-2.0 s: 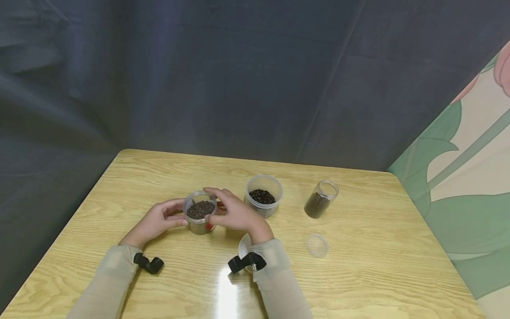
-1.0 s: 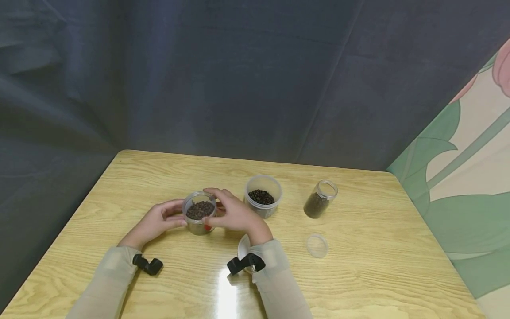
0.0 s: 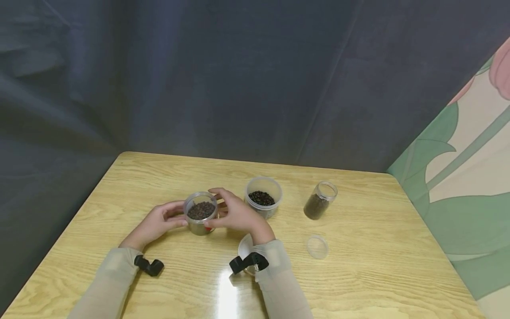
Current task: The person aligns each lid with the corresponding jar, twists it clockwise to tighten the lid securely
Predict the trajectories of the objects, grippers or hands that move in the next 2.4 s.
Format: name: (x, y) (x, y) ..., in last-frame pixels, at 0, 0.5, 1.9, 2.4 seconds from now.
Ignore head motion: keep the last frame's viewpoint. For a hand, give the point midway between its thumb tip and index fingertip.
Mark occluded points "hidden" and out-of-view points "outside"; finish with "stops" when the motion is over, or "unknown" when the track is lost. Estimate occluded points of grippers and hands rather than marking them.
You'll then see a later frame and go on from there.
clear jar with red label: (201, 219) (202, 212) (205, 199) (205, 199)
wide clear plastic lid: (201, 206) (201, 200) (204, 187) (204, 187)
left hand: (195, 212) (196, 206) (197, 195) (197, 195)
right hand: (212, 205) (214, 201) (219, 190) (220, 190)

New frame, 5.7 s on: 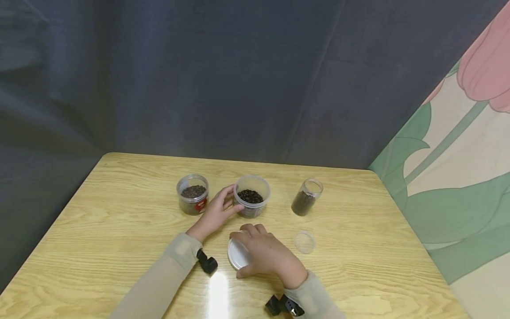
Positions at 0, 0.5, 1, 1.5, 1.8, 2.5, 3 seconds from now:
wide translucent jar of dark beans: (251, 197) (251, 198) (251, 199) (251, 200) (249, 202) (247, 216) (244, 225)
white plastic lid: (245, 253) (247, 252) (250, 249) (258, 239) (267, 227) (275, 210) (278, 202)
left hand: (246, 195) (246, 195) (246, 197) (245, 200) (245, 202) (241, 214) (236, 221)
right hand: (240, 256) (241, 254) (244, 250) (253, 239) (263, 227) (275, 205) (281, 194)

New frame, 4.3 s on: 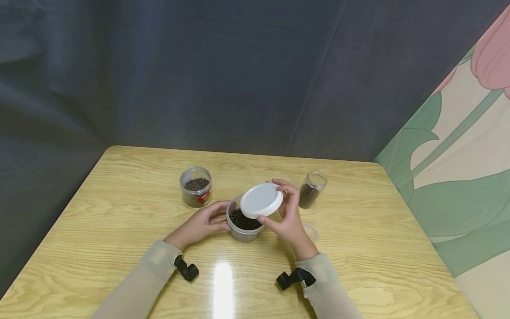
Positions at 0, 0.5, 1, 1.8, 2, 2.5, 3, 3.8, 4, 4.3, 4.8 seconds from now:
wide translucent jar of dark beans: (245, 220) (244, 224) (243, 228) (245, 233) stops
white plastic lid: (262, 200) (257, 204) (255, 210) (248, 211) stops
right hand: (275, 201) (271, 207) (265, 214) (258, 217) (257, 217) (265, 208) stops

